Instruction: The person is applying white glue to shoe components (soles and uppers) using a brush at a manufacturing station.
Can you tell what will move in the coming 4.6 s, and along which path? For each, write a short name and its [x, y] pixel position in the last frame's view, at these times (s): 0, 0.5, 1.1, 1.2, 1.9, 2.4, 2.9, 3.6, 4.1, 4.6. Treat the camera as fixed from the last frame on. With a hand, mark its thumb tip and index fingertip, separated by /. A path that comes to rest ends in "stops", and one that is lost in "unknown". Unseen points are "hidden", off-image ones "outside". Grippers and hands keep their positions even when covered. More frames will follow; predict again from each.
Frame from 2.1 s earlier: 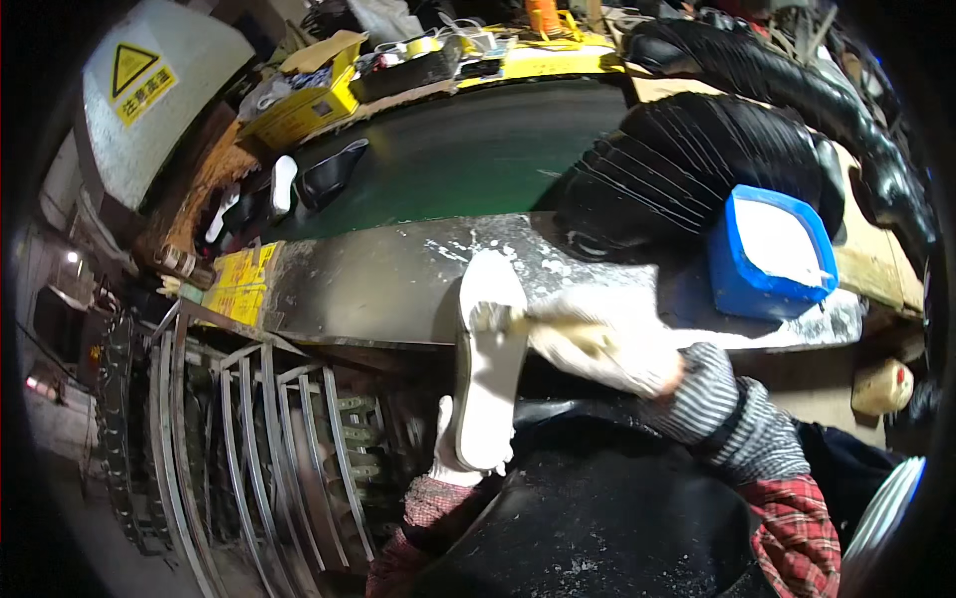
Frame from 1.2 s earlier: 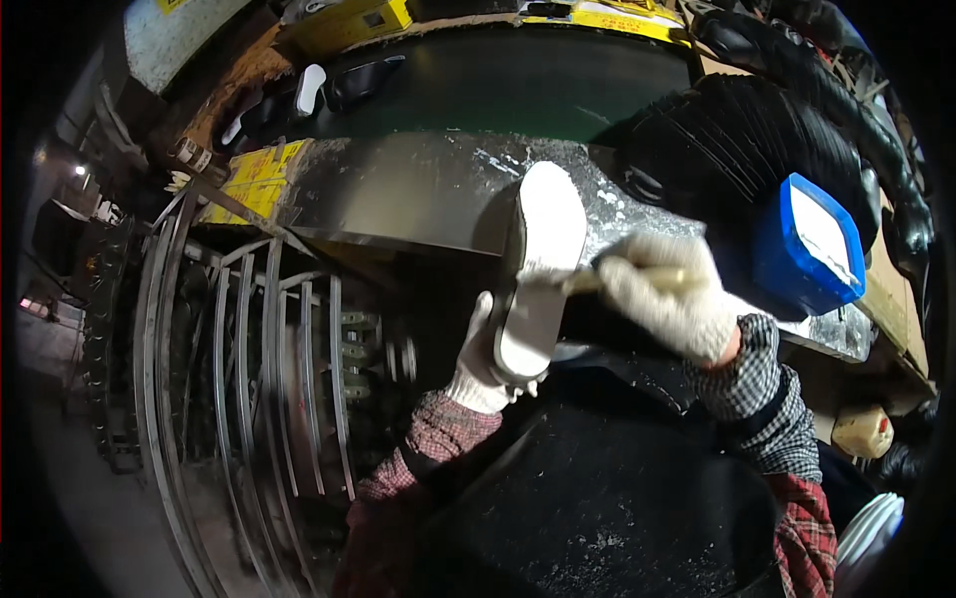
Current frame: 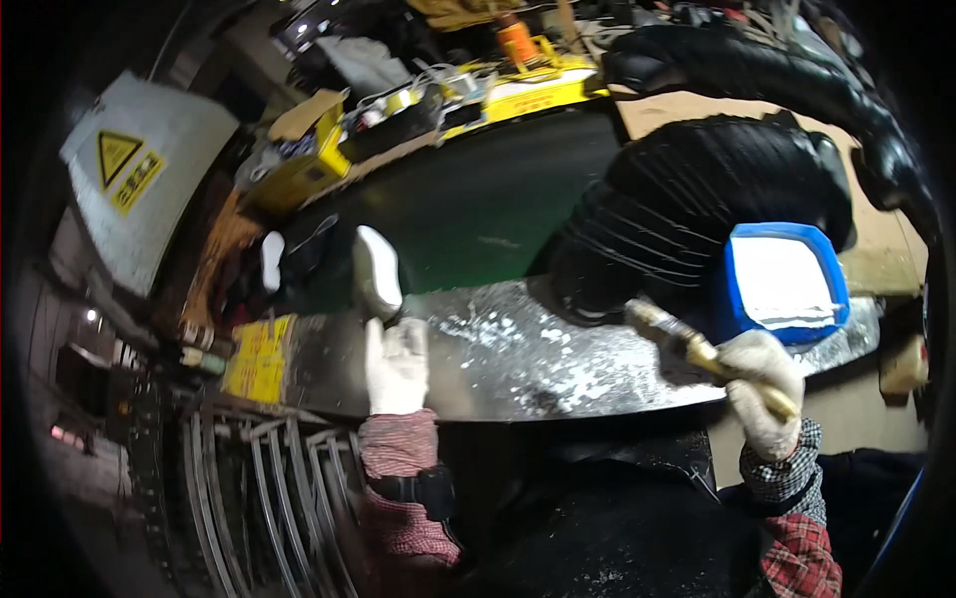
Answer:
wooden glue brush: [702, 353] [837, 301] [763, 338] [617, 345] [417, 450] [606, 471] [604, 514] [618, 362] [551, 416] [563, 456]
black shoe upper: [592, 284] [592, 284] [468, 417] [465, 409] [491, 352] [485, 373] [471, 423] [395, 287] [317, 254] [317, 254]
left hand: [369, 321]/[395, 318] [520, 236]/[535, 249] [495, 466]/[486, 442] [476, 438]/[470, 407] [490, 423]/[490, 397] [493, 408]/[472, 378] [481, 431]/[500, 400] [438, 313]/[431, 293] [383, 561]/[379, 560] outside
right hand: [728, 391]/[728, 362] [853, 303]/[847, 291] [799, 351]/[791, 331] [637, 373]/[637, 340] [425, 481]/[416, 441] [646, 472]/[630, 465] [635, 534]/[628, 506] [639, 372]/[638, 357] [569, 421]/[572, 403] [580, 463]/[586, 439]

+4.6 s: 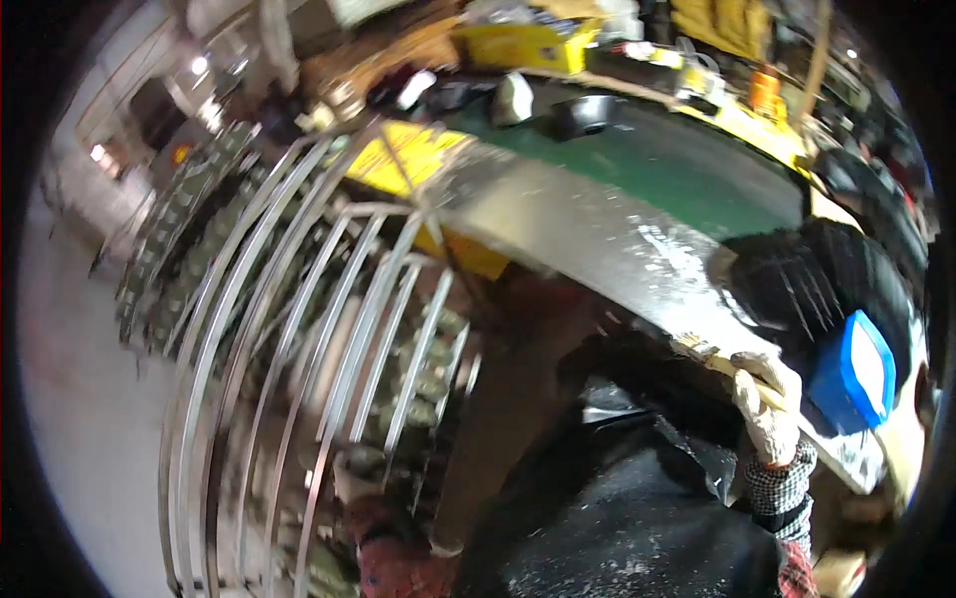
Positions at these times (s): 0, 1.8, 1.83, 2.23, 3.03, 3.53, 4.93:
wooden glue brush: [723, 368] [714, 360] [716, 338] [709, 385] [672, 308] [808, 367] [758, 300]
shoe last with white sole: hidden [688, 305] [696, 304] [665, 326] [667, 292] [638, 112] [638, 112]
black shoe upper: hidden [742, 292] [742, 292] [742, 292] [742, 292] [742, 292] [608, 295]
left hand: [349, 457]/[355, 454] [592, 332]/[646, 352] [596, 331]/[651, 350] [584, 330]/[631, 343] [580, 337]/[605, 340] [657, 241]/[652, 228] [626, 317]/[624, 310]
right hand: [742, 375]/[740, 364] [712, 339]/[707, 330] [716, 342]/[708, 333] [740, 409]/[730, 388] [693, 344]/[678, 317] [816, 399]/[819, 384] [774, 309]/[763, 300]

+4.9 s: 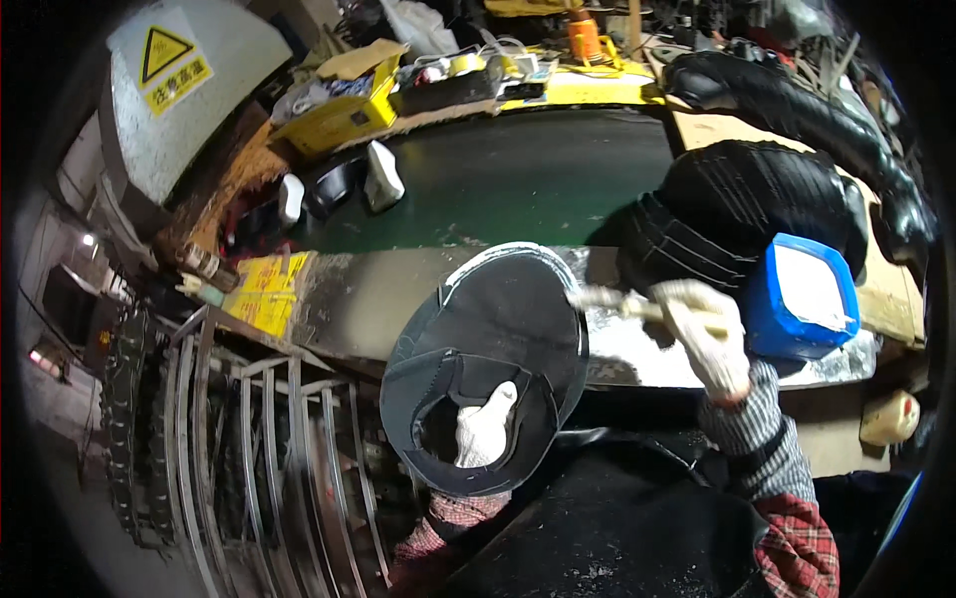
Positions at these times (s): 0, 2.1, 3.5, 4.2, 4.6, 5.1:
wooden glue brush: [642, 308] [614, 382] [860, 302] [592, 300] [584, 286] [586, 465]
shoe last with white sole: hidden hidden [479, 327] [530, 382] [553, 391] [555, 354]
black shoe upper: [485, 369] [385, 195] stops
left hand: [509, 387]/[508, 376] [382, 457]/[366, 449] [486, 410]/[556, 363] [489, 408]/[549, 401] [495, 417]/[548, 407] [493, 397]/[549, 385]
right hand: [665, 312]/[652, 302] [643, 389]/[643, 367] [864, 299]/[860, 297] [606, 319]/[597, 304] [595, 307]/[595, 308] [613, 472]/[599, 447]

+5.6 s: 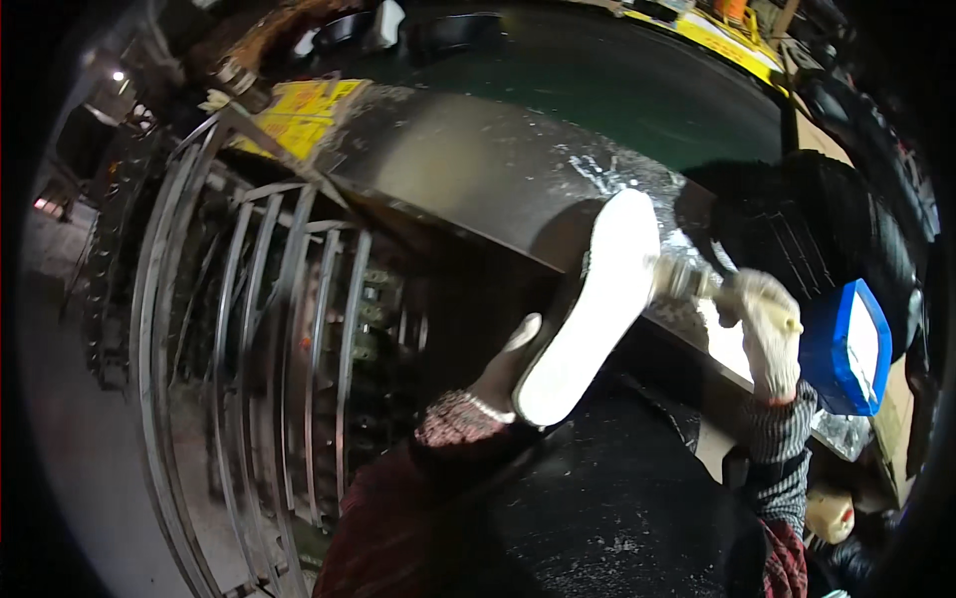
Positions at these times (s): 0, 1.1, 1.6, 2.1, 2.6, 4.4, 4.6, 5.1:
wooden glue brush: [714, 290] [891, 406] [882, 414] [772, 261] [689, 176] [652, 335] [606, 375] [610, 386]
shoe last with white sole: [593, 308] [458, 35] stops
black shoe upper: [740, 228] [740, 228] [551, 231] [577, 281] [575, 255] [474, 36] stops
left hand: [523, 310]/[582, 327] [724, 167]/[708, 203] [521, 236]/[534, 202] [576, 297]/[582, 272] [589, 275]/[599, 256] [336, 380]/[321, 367] [312, 543]/[302, 544] [320, 490]/[310, 493]
right hand: [732, 302]/[722, 291] [878, 422]/[882, 410] [884, 416]/[884, 417] [781, 309]/[782, 270] [711, 233]/[688, 192] [695, 356]/[694, 333] [633, 386]/[631, 360] [628, 406]/[633, 381]

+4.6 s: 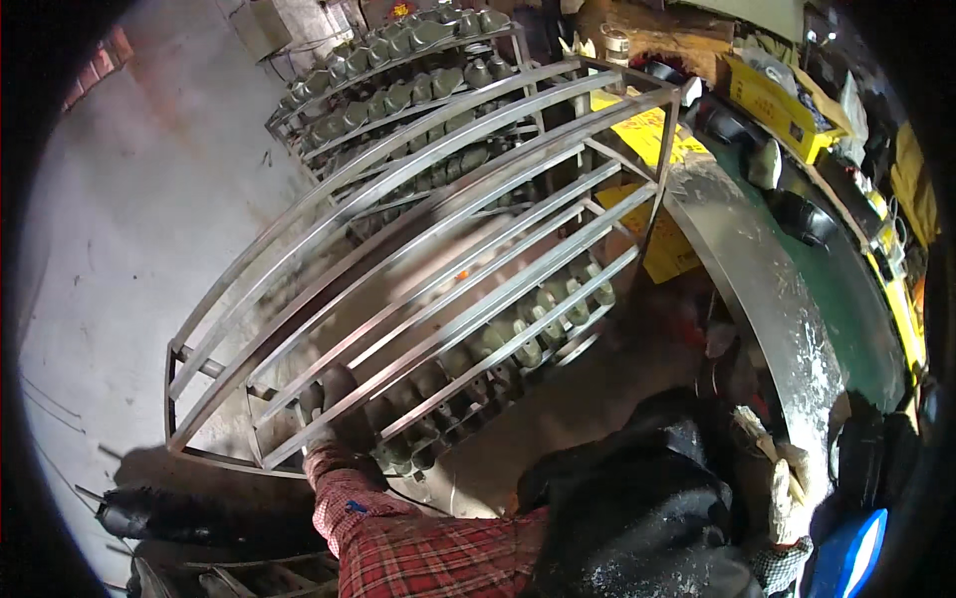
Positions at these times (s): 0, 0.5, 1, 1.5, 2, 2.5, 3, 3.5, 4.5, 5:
wooden glue brush: [766, 448] [764, 457] [791, 464] hidden hidden [824, 429] [791, 465] [828, 440] hidden hidden
shoe last with white sole: hidden hidden [525, 278] [667, 257] [688, 362] [677, 397] [710, 408] [708, 395] [776, 168] [776, 168]
black shoe upper: hidden hidden [854, 448] [854, 448] [854, 448] [854, 448] [854, 448] [857, 450] [861, 453] [753, 377]
left hand: [337, 408]/[324, 399] [400, 380]/[383, 373] [543, 261]/[568, 264] [771, 330]/[796, 336] [728, 370]/[739, 429] [690, 373]/[710, 414] [729, 391]/[746, 431] [734, 365]/[758, 415] [870, 422]/[851, 438] [723, 328]/[741, 338]
right hand: [780, 462]/[782, 450] [770, 473]/[773, 465] [786, 480]/[792, 475] unknown

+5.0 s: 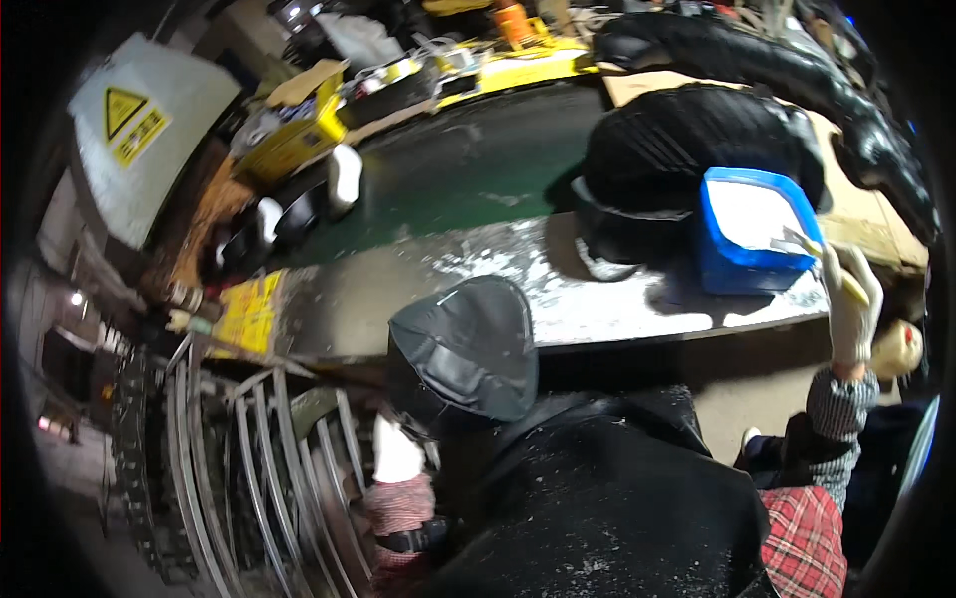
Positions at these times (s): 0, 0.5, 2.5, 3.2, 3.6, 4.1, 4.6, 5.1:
wooden glue brush: [819, 253] [492, 245] [563, 299] [607, 246] [791, 229] [506, 329] [524, 240] [516, 428]
shoe last with white sole: [311, 407] [311, 407] [302, 402] [338, 424] [507, 360] [480, 367] [503, 367] [479, 363]
black shoe upper: [463, 356] [434, 352] [354, 194] stops
left hand: [394, 386]/[412, 366] [444, 379]/[431, 346] [300, 419]/[310, 411] [342, 492]/[369, 432] [461, 382]/[521, 346] [436, 409]/[504, 401] [447, 398]/[512, 391] [442, 385]/[494, 380]
right hand: [828, 254]/[827, 253] [513, 254]/[508, 236] [576, 307]/[585, 287] [630, 258]/[626, 235] [798, 218]/[796, 218] [525, 343]/[521, 322] [520, 241]/[524, 247] [540, 425]/[529, 405]

